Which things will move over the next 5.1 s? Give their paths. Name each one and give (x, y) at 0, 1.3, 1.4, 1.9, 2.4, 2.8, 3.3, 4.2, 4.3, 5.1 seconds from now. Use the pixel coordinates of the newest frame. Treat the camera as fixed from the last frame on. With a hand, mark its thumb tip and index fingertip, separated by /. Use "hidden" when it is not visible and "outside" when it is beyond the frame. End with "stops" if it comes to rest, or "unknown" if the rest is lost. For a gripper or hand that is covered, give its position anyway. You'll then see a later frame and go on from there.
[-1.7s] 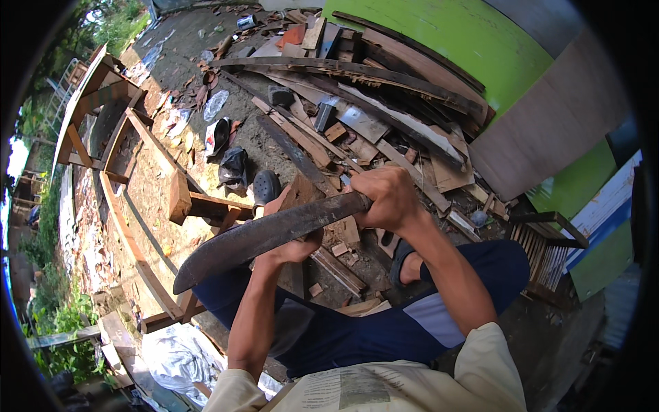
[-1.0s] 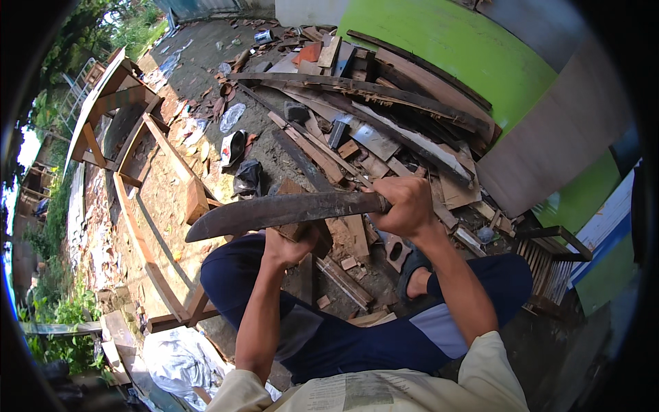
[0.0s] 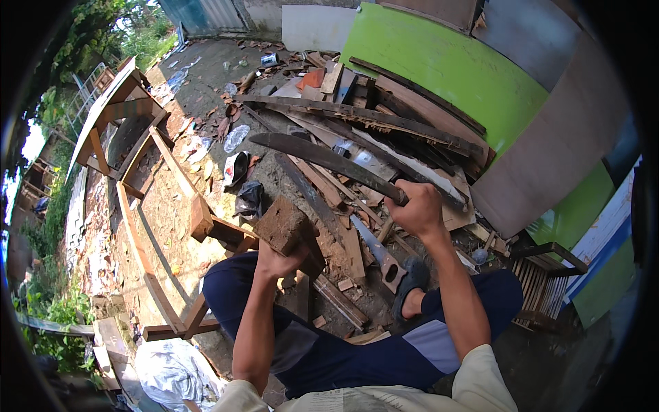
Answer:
machete with wooden handle: (335, 162) (343, 132) (336, 133) (319, 142) (351, 162) (343, 155) (344, 165) (376, 131) (345, 163) (394, 166)
short wooden beam with angled end: (293, 237) (323, 245) (326, 245) (335, 243) (341, 244) (333, 230) (337, 245) (345, 231) (343, 239) (336, 234)
left hand: (307, 248)/(301, 218) (308, 214)/(337, 204) (308, 204)/(336, 197) (296, 186)/(330, 177) (311, 183)/(345, 185) (312, 204)/(309, 181) (271, 181)/(288, 194) (360, 202)/(353, 201) (364, 206)/(353, 202) (352, 240)/(336, 222)
right hand: (386, 196)/(394, 195) (354, 200)/(360, 207) (345, 204)/(351, 205) (322, 221)/(336, 206) (327, 222)/(340, 203) (322, 229)/(324, 212) (324, 239)/(325, 219) (389, 198)/(406, 200) (391, 205)/(407, 203) (439, 199)/(448, 199)

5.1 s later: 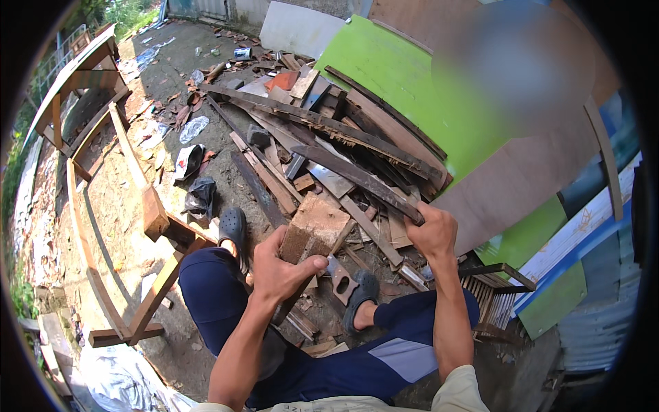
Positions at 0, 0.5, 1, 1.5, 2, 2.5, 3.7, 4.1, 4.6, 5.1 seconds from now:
machete with wooden handle: (366, 181) (301, 240) (317, 246) (317, 235) (305, 240) (323, 227) (302, 221) (390, 172) (358, 190) (326, 252)
short wooden beam with angled end: (307, 245) (305, 219) (314, 225) (320, 217) (321, 217) (316, 210) (315, 206) (281, 241) (314, 273) (286, 283)
left hand: (325, 253)/(306, 233) (318, 246)/(299, 231) (324, 248)/(304, 233) (331, 246)/(317, 234) (335, 243)/(312, 228) (328, 242)/(309, 227) (332, 236)/(312, 223) (295, 225)/(286, 215) (283, 207)/(326, 219) (238, 206)/(296, 215)
right hand: (406, 218)/(415, 219) (373, 245)/(389, 250) (384, 227)/(399, 238) (392, 240)/(402, 240) (381, 242)/(392, 242) (389, 224)/(397, 223) (375, 219)/(383, 215) (416, 200)/(425, 202) (349, 251)/(358, 261) (305, 323)/(328, 311)

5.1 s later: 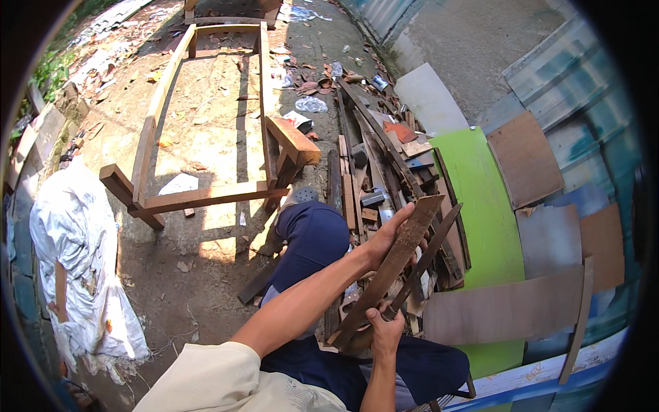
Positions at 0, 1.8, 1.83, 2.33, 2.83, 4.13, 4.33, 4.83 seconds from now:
machete with wooden handle: (420, 268) (316, 244) (313, 243) (253, 248) (220, 270) (169, 150) (161, 142) (182, 146)
short wooden beam with angled end: (389, 270) (252, 322) (249, 322) (207, 331) (178, 346) (124, 207) (122, 190) (111, 169)
left hand: (408, 202)/(428, 234) (195, 269)/(240, 241) (194, 273)/(237, 242) (138, 274)/(183, 256) (136, 315)/(154, 275) (118, 257)/(102, 235) (101, 228)/(104, 209) (92, 176)/(101, 178)
right hand: (370, 307)/(382, 310) (286, 337)/(306, 324) (284, 341)/(304, 329) (243, 368)/(263, 347) (232, 386)/(232, 353) (138, 180)/(145, 186) (135, 171)/(139, 181) (163, 172)/(170, 179)

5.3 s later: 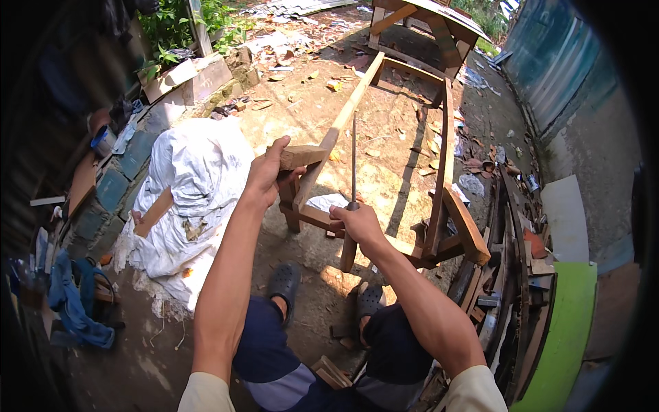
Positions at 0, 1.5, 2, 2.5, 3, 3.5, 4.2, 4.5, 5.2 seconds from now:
machete with wooden handle: (354, 185) (356, 192) (356, 193) (352, 197) (345, 195) stops
left hand: (287, 136)/(291, 154) (272, 134)/(276, 149) (259, 133)/(267, 151) (252, 137)/(267, 151) (255, 139)/(269, 150) (252, 140)/(266, 152) (293, 159)/(269, 150) (295, 162)/(261, 146) (293, 162)/(257, 151)
right hand: (331, 209)/(336, 215) (338, 213)/(346, 231) (339, 218)/(346, 230) (336, 219)/(344, 231) (331, 220)/(341, 231) (329, 222)/(340, 231) (334, 217)/(348, 232) (329, 216)/(340, 231) (332, 218)/(340, 226)

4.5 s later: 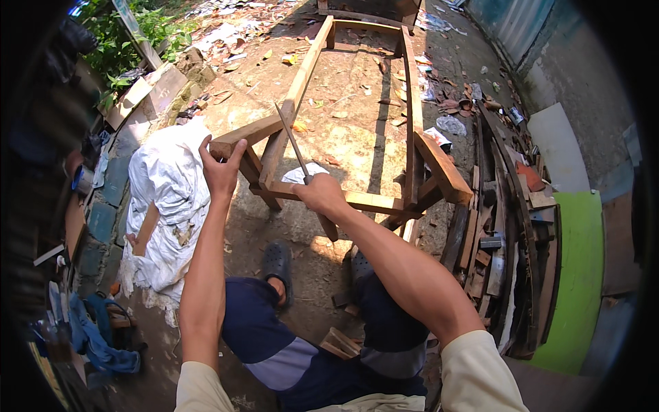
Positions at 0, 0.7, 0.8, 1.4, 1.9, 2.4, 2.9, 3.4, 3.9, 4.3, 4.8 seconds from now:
machete with wooden handle: (302, 163) (306, 162) (305, 162) (312, 160) (313, 158) (308, 162) (310, 160) (309, 162) (311, 159) (328, 157) (328, 158)
left hand: (245, 142)/(213, 138) (245, 143)/(212, 143) (246, 144)/(212, 144) (248, 143)/(209, 142) (248, 143)/(212, 143) (254, 145)/(220, 144) (253, 144)/(221, 145) (253, 144)/(223, 147) (253, 145)/(222, 147) (255, 148)/(217, 145) (228, 134)/(209, 145)
right hand: (293, 187)/(309, 198) (295, 188)/(308, 194) (295, 188)/(308, 194) (298, 184)/(312, 192) (303, 184)/(313, 191) (300, 189)/(312, 195) (304, 190)/(315, 194) (304, 190)/(314, 195) (306, 187)/(318, 192) (319, 180)/(327, 187) (315, 177)/(321, 183)

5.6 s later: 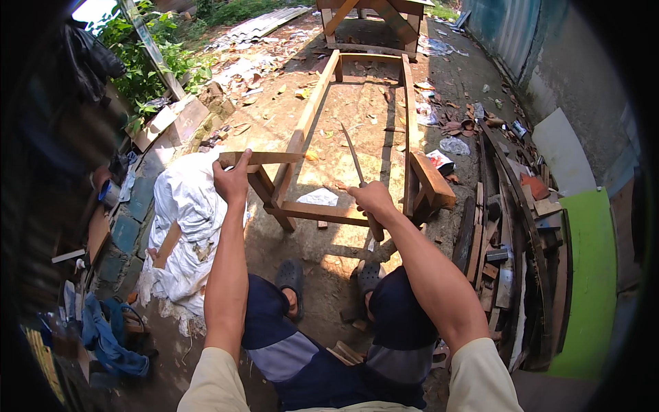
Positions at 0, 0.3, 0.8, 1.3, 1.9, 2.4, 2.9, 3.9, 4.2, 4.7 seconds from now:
machete with wooden handle: (359, 173) (377, 173) (393, 198) (495, 214) (429, 295) (436, 295) (433, 300) stops
short wooden beam with angled end: (262, 158) (262, 195) (316, 276) (372, 268) (403, 265) (416, 266) (421, 280) (415, 301) stops
hand saw: hidden hidden hidden hidden (455, 319) (455, 319) (452, 321) (488, 286) (477, 230) hidden
left hand: (249, 151)/(230, 161) (241, 167)/(228, 178) (344, 225)/(313, 212) (380, 229)/(351, 230) (356, 250)/(351, 264) (376, 273)/(368, 282) (393, 315)/(374, 294) (401, 297)/(398, 293) (400, 269)/(388, 277) (391, 223)/(387, 237)
right hand: (348, 190)/(359, 202) (366, 190)/(379, 202) (411, 229)/(425, 236) (472, 219)/(470, 225) (414, 311)/(418, 319) (419, 313)/(425, 318) (437, 353)/(436, 368) (501, 283)/(500, 291) (490, 214)/(491, 214) (457, 185)/(459, 199)

